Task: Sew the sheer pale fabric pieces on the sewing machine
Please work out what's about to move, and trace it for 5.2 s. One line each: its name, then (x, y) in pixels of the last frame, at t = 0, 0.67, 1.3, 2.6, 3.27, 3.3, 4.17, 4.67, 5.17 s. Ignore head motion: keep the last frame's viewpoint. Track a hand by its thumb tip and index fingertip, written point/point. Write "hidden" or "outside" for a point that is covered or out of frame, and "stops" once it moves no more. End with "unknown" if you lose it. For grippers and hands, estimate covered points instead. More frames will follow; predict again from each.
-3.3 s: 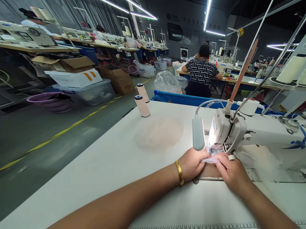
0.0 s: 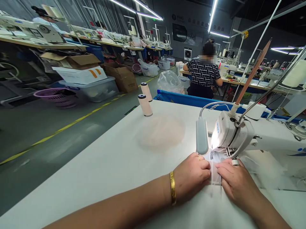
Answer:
sheer pale fabric piece: (215, 170) (213, 169) (212, 162) (212, 162) (212, 157) (213, 157) (204, 169) (204, 163) (208, 173)
left hand: (209, 179)/(208, 180) (206, 180)/(208, 185) (204, 168)/(205, 173) (206, 169)/(206, 175) (207, 159)/(208, 164) (207, 159)/(208, 163) (198, 172)/(196, 169) (198, 177)/(192, 172) unknown
right hand: (225, 175)/(215, 175) (222, 180)/(213, 184) (222, 173)/(211, 170) (223, 173)/(212, 172) (225, 167)/(214, 156) (225, 167)/(214, 155) unknown

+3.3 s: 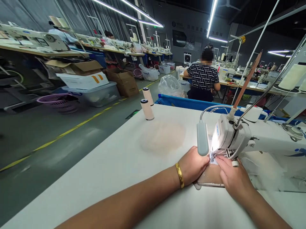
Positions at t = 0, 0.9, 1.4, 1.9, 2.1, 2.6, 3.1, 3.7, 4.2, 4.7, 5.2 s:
sheer pale fabric piece: (214, 160) (206, 171) (205, 166) (210, 175) (209, 176) (205, 185) (205, 186) (206, 188) (208, 188) (209, 189) (212, 178)
left hand: (208, 162)/(209, 166) (200, 175)/(197, 171) (200, 180)/(194, 175) unknown

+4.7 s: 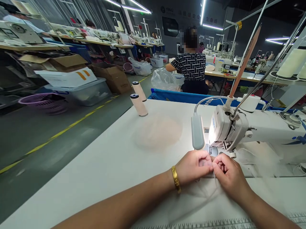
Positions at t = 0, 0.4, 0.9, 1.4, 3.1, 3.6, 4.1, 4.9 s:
sheer pale fabric piece: (207, 181) (210, 170) (210, 169) (210, 163) hidden (210, 155) (211, 163) (211, 161)
left hand: (212, 168)/(207, 169) (207, 161)/(206, 162) (208, 164)/(208, 167) (207, 160)/(207, 163) unknown
right hand: (215, 164)/(216, 171) (214, 160)/(215, 164) (219, 162)/(211, 164) (221, 161)/(212, 157) unknown

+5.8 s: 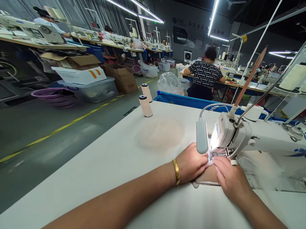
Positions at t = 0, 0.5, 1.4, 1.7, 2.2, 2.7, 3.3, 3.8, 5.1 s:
sheer pale fabric piece: (211, 159) (209, 166) (214, 167) (214, 167) (215, 164) (214, 162) (216, 158) stops
left hand: (208, 162)/(205, 165) (201, 161)/(199, 165) (207, 178)/(207, 179) (209, 179)/(210, 180) (206, 168)/(208, 172) (206, 165)/(207, 170) (207, 163)/(207, 167) (206, 163)/(205, 167) (207, 160)/(207, 166)
right hand: (220, 167)/(212, 160) (224, 171)/(215, 172) (222, 173)/(212, 174) (223, 171)/(213, 170) (226, 172)/(212, 164) (225, 174)/(214, 175) (217, 166)/(212, 166) (218, 169)/(212, 171) (220, 167)/(212, 167)

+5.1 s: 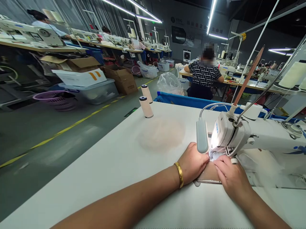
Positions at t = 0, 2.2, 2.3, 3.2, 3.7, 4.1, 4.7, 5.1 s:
sheer pale fabric piece: hidden (282, 208) (237, 185) (227, 178) (206, 194) (207, 193) (208, 194) (208, 196)
left hand: (208, 159)/(208, 165) (194, 167)/(204, 165) (203, 179)/(215, 182) (226, 169)/(216, 179) (215, 192)/(205, 192) (212, 175)/(203, 173) (214, 172)/(206, 172) (215, 174)/(211, 170)
right hand: (220, 165)/(213, 165) outside (269, 198)/(258, 192) (231, 189)/(225, 187) (208, 187)/(207, 170) (209, 176)/(213, 177) (213, 169)/(214, 175) (213, 170)/(214, 176)

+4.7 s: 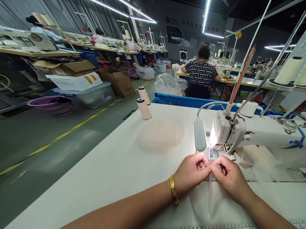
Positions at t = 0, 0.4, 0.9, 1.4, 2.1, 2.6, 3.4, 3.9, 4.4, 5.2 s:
sheer pale fabric piece: (208, 191) (209, 193) (210, 191) (212, 188) (213, 179) (214, 180) (218, 159) (216, 163) (214, 170) (213, 164)
left hand: (213, 170)/(206, 170) (215, 171)/(210, 168) (206, 169)/(206, 167) (209, 166)/(209, 173) (210, 170)/(211, 165) (207, 181)/(205, 177) (206, 162)/(207, 166) (211, 167)/(205, 175) (210, 176)/(211, 180) (208, 162)/(211, 166)
right hand: (212, 167)/(213, 173) (213, 168)/(214, 173) (214, 164)/(216, 170) (217, 164)/(212, 165) (221, 162)/(213, 159) (217, 190)/(215, 176) (226, 158)/(224, 163) (226, 160)/(222, 166) (213, 187)/(221, 186) (215, 171)/(212, 170)

